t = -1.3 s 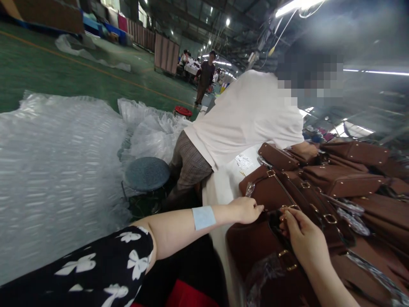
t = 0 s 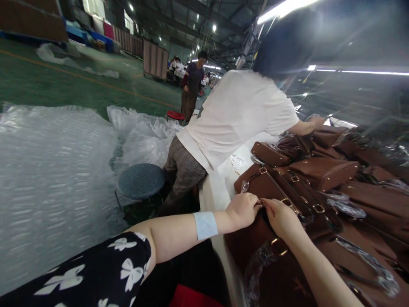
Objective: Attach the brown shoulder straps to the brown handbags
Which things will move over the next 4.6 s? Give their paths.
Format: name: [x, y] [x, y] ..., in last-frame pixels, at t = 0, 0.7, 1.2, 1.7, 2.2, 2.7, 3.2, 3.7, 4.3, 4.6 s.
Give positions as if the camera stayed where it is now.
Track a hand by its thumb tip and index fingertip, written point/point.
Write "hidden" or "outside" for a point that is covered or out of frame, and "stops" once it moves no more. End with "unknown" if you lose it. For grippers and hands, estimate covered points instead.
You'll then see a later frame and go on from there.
left hand: [261, 206]/[259, 207] [262, 203]/[259, 205] outside outside outside outside outside [273, 267]/[265, 270] [269, 213]/[267, 214] [269, 220]/[269, 218]
right hand: [266, 203]/[259, 201] [291, 290]/[277, 267] outside outside outside outside outside outside/[282, 282] [290, 210]/[287, 217] [282, 211]/[280, 219]

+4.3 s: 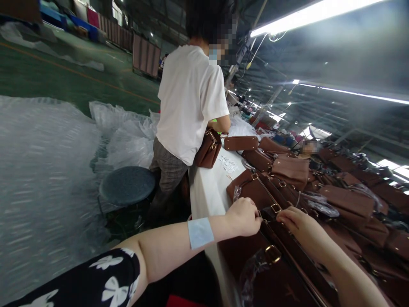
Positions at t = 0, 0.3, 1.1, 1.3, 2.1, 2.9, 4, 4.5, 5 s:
left hand: [261, 219]/[259, 220] [261, 225]/[261, 224] [253, 215]/[258, 213] [252, 213]/[256, 214] [247, 216]/[250, 216] [268, 212]/[260, 215] [264, 224]/[263, 224] unknown
right hand: [280, 216]/[277, 221] [273, 217]/[271, 224] [262, 210]/[262, 221] [262, 216]/[263, 227] [255, 215]/[254, 224] [269, 234]/[266, 231] [265, 231]/[259, 231] [262, 213]/[222, 175] [264, 233]/[259, 231]

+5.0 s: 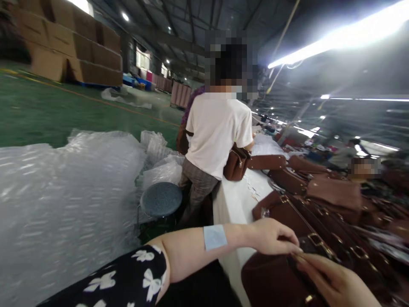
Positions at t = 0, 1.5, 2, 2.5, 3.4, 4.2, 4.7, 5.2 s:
brown handbag with gold dragonfly: [281, 281] [281, 281] [281, 281] [281, 281] outside outside outside outside
right hand: [300, 267]/[294, 264] outside outside outside unknown

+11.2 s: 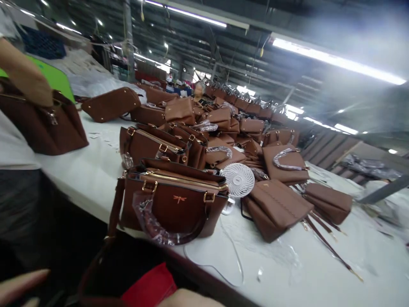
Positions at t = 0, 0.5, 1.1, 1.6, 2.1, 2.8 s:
brown shoulder strap: hidden hidden [91, 262] [69, 285] [92, 220] [122, 275]

